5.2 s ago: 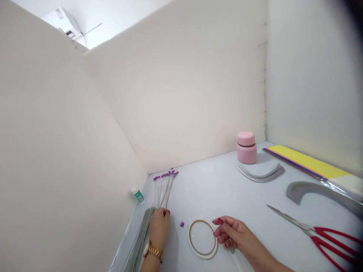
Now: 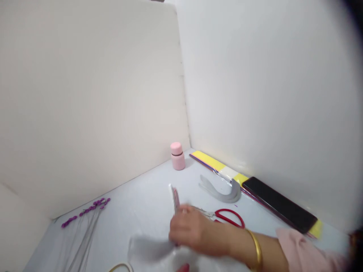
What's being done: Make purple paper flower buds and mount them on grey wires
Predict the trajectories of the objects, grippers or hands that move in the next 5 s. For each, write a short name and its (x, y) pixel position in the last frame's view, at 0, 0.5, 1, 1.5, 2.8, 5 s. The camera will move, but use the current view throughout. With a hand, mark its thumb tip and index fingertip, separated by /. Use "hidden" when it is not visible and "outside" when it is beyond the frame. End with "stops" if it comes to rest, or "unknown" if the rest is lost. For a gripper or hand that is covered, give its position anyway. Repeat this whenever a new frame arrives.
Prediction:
bundle of patterned silver and purple strips: (177, 227) outside outside outside outside (188, 178)
red-handled scissors: (219, 216) (219, 216) (219, 216) (219, 216) (219, 216) (230, 205)
right hand: (177, 235)/(174, 236) (192, 257)/(185, 237) outside outside (181, 267)/(178, 270) (218, 217)/(208, 211)

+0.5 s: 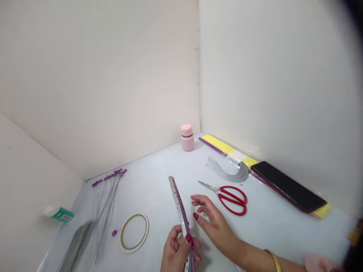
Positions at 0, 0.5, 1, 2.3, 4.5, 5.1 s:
bundle of patterned silver and purple strips: (185, 225) (188, 230) (188, 232) (188, 225) (196, 157) (196, 157)
red-handled scissors: (223, 194) (223, 194) (223, 194) (223, 194) (236, 180) (229, 186)
left hand: (193, 232)/(191, 231) (194, 232)/(194, 240) (188, 230)/(188, 243) (183, 228)/(185, 239) (171, 227)/(172, 239) (163, 227)/(166, 237)
right hand: (196, 213)/(191, 199) (185, 224)/(183, 229) (186, 222)/(186, 228) (187, 218)/(185, 221) (222, 189)/(214, 185) (190, 206)/(188, 212)

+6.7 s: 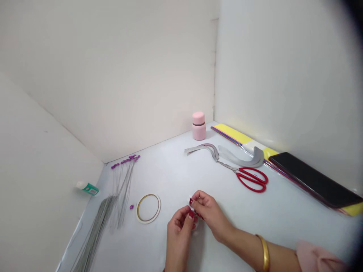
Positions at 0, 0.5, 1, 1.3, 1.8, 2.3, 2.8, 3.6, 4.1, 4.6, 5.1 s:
single patterned silver-white strip: (192, 213) (186, 225) (194, 230) (199, 227) (198, 228) (190, 201) (190, 223) (195, 219) (198, 205) (190, 203) (191, 199)
left hand: (193, 211)/(194, 207) (182, 208)/(182, 204) (184, 210)/(180, 203) (187, 212)/(182, 202) (186, 209)/(186, 216) (173, 205)/(174, 211) (181, 209)/(182, 212) (189, 213)/(193, 220) (197, 215)/(199, 225) (191, 214)/(194, 222) (193, 215)/(198, 226)
right hand: (189, 201)/(194, 204) (185, 217)/(185, 210) (187, 217)/(187, 210) (186, 209)/(190, 215) (188, 207)/(188, 212) (200, 191)/(196, 195) (184, 214)/(190, 222) (187, 205)/(191, 209) (205, 177)/(202, 183) (189, 208)/(195, 215) (189, 204)/(195, 212)

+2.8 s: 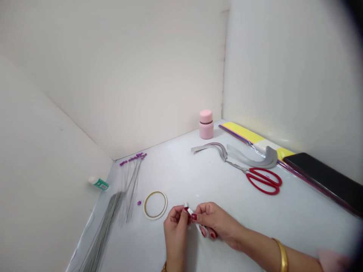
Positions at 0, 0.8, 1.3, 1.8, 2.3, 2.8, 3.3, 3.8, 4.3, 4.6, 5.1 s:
single patterned silver-white strip: (197, 222) (202, 219) (206, 204) (197, 202) (198, 198) (198, 200) (199, 193) (196, 195) (197, 194) (198, 196) (199, 197)
left hand: (188, 208)/(188, 210) (196, 212)/(200, 219) (204, 214)/(206, 224) (198, 213)/(201, 221) (200, 214)/(205, 225) (200, 217)/(202, 218) (199, 212)/(203, 218) (200, 216)/(203, 219) (201, 215)/(206, 223) (199, 220)/(203, 215) (202, 214)/(204, 217)
right hand: (191, 213)/(197, 221) (194, 204)/(198, 208) (213, 177)/(209, 183) (196, 207)/(202, 214) (196, 203)/(202, 212) (196, 206)/(204, 211) (198, 200)/(204, 205) (197, 207)/(202, 212) (196, 202)/(203, 211) stops

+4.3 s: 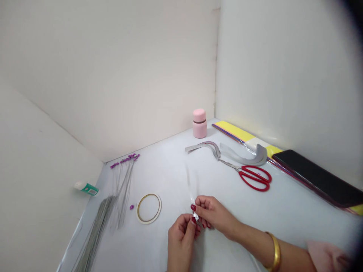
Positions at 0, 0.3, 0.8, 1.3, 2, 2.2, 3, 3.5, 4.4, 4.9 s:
left hand: (195, 216)/(200, 225) (194, 222)/(198, 216) (196, 216)/(198, 218) (194, 220)/(198, 220) (196, 217)/(197, 222) (192, 213)/(195, 219) (194, 214)/(198, 223) (191, 215)/(195, 219) (192, 212)/(194, 217) (193, 213)/(196, 222)

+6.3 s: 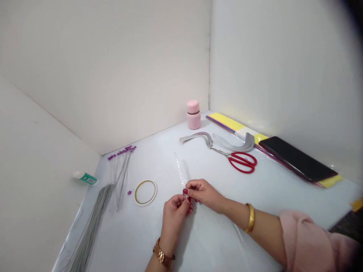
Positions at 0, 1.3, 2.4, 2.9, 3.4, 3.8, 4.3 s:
single patterned silver-white strip: (182, 177) (185, 179) (173, 187) (173, 188) (175, 188) (176, 206) (182, 201)
left hand: (191, 198)/(192, 203) (186, 198)/(189, 201) (181, 194)/(181, 198) (181, 196)/(184, 196) (167, 196)/(168, 183) (180, 200)/(184, 197) (186, 200)/(185, 198)

